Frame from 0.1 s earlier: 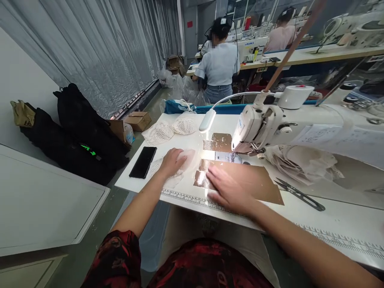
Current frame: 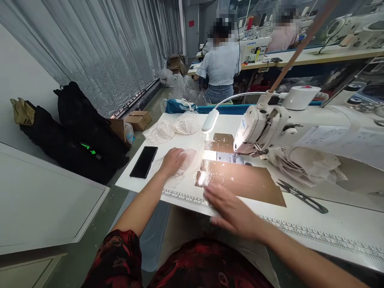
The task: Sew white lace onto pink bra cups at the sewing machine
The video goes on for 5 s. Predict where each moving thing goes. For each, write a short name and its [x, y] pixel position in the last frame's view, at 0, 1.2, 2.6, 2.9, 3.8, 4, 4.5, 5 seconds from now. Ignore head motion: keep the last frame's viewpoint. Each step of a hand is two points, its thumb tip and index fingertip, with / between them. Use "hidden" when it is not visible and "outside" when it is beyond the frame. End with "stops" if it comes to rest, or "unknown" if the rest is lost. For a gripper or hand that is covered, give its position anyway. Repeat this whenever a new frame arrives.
pink bra cup with white lace: [186, 161] [172, 156] stops
pink bra cup with white lace: hidden [254, 200] [233, 204] [230, 209] [223, 189] [226, 189] [222, 201] [220, 202]
left hand: [185, 154]/[185, 153] [207, 208]/[210, 177] [237, 196]/[233, 204] [230, 170]/[230, 158] [235, 203]/[234, 189] [224, 206]/[226, 202] [221, 197]/[221, 191] [227, 192]/[225, 192]
right hand: [210, 218]/[202, 194] [237, 237]/[227, 224] [251, 192]/[245, 204] [244, 199]/[250, 212] [238, 184]/[242, 190] [250, 177]/[252, 185] [224, 195]/[225, 195] [228, 189]/[234, 198]

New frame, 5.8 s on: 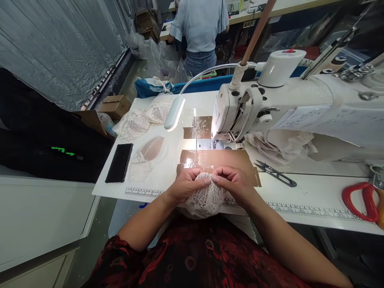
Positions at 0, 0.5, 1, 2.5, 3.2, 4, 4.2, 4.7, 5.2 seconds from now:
pink bra cup with white lace: [149, 153] [149, 153] [149, 153] [149, 153] [159, 175] [261, 185] [210, 199] [214, 196] [208, 190]
pink bra cup with white lace: [203, 197] [193, 149] [203, 163] [182, 156] [151, 145] stops
left hand: [211, 181]/[206, 183] [212, 156]/[209, 161] [216, 160]/[221, 157] [182, 146]/[182, 140] [142, 171]/[144, 171] [187, 179]/[187, 152] [200, 195]/[210, 182] [198, 211]/[204, 165] [191, 196]/[195, 186]
right hand: [211, 178]/[212, 182] [226, 159]/[221, 160] [223, 162]/[214, 160] [221, 157]/[214, 152] [204, 192]/[198, 164] [229, 200]/[228, 201] [223, 200]/[228, 206] [214, 194]/[210, 189] [221, 179]/[220, 177]

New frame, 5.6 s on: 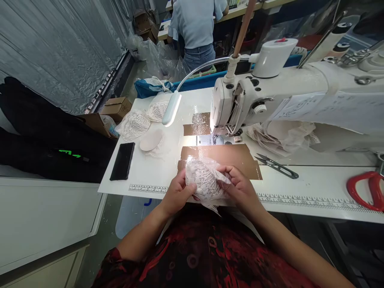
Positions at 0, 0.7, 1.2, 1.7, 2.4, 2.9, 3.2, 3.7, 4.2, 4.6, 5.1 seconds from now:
pink bra cup with white lace: [206, 182] [207, 183] [212, 184] [216, 187] [208, 195] [206, 196] [208, 196] [211, 197] [184, 144] [198, 148] [198, 146]
left hand: [198, 184]/[198, 175] [207, 194]/[210, 179] [208, 193]/[206, 171] [197, 181]/[209, 173] [207, 202]/[206, 188] [204, 187]/[206, 187] [205, 185]/[207, 187] [211, 179]/[208, 184] [192, 140]/[190, 146] [217, 161]/[212, 163] [213, 150]/[215, 145]
right hand: [217, 181]/[213, 170] [217, 182]/[214, 186] [221, 179]/[225, 183] [226, 178]/[228, 183] [208, 188]/[210, 191] [207, 182]/[212, 190] [208, 181]/[207, 181] [211, 178]/[213, 181] [234, 159]/[229, 156] [224, 156]/[216, 158] [225, 154]/[215, 150]

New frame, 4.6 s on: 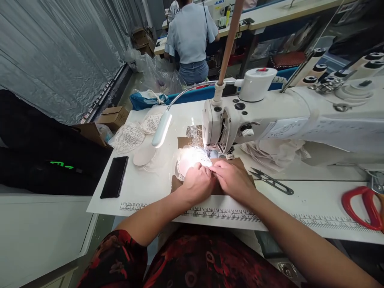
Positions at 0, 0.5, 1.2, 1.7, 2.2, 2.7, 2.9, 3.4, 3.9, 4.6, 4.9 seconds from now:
pink bra cup with white lace: [192, 162] [192, 159] [193, 159] [201, 180] [203, 188] [200, 183] [196, 179] [196, 172] stops
left hand: [211, 176]/[207, 178] [207, 165]/[209, 159] [202, 159]/[206, 152] [202, 194]/[213, 192] [209, 180]/[211, 168] [204, 175]/[208, 160] [199, 173]/[208, 160] [205, 176]/[208, 170] [204, 175]/[205, 171] [201, 171]/[200, 175] [200, 173]/[201, 176]
right hand: [218, 171]/[210, 172] [219, 168]/[210, 163] [221, 169]/[210, 165] [219, 168]/[210, 165] [218, 171]/[211, 167] [218, 169]/[212, 167] [217, 170]/[212, 168] [220, 167]/[213, 166] [219, 170]/[212, 169] [215, 170]/[215, 173] [219, 182]/[211, 180]

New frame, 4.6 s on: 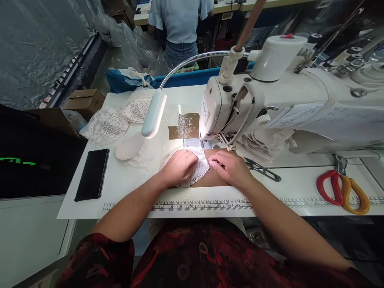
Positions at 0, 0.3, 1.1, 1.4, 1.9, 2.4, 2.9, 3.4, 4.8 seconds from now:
pink bra cup with white lace: [190, 166] [189, 166] [186, 164] [185, 164] [186, 164] [186, 164] [186, 161] [183, 150] hidden
left hand: [196, 164]/[194, 168] [195, 166]/[196, 169] [195, 172]/[205, 170] [195, 172]/[206, 169] [195, 171]/[205, 162] [196, 169]/[205, 162] [193, 164]/[203, 157] [192, 153]/[201, 147] unknown
right hand: [211, 162]/[210, 164] [214, 174]/[206, 172] [218, 178]/[206, 175] [219, 175]/[207, 170] [215, 173]/[207, 169] [215, 173]/[207, 170] [214, 169]/[207, 167] [213, 160]/[204, 158] [213, 157]/[202, 152]

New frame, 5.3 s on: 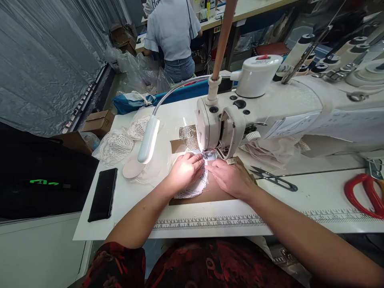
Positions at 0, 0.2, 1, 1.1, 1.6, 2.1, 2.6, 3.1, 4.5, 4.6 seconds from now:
pink bra cup with white lace: [190, 175] [190, 176] [190, 177] [190, 177] [191, 174] [191, 171] [190, 171] [191, 166] [188, 161] [188, 161]
left hand: [204, 168]/[206, 162] [204, 168]/[205, 162] [203, 172]/[205, 166] [203, 173]/[205, 165] [204, 173]/[206, 162] [203, 175]/[199, 174] [203, 173]/[206, 165] [204, 170]/[207, 164] [203, 177]/[205, 168] [202, 176]/[205, 169]

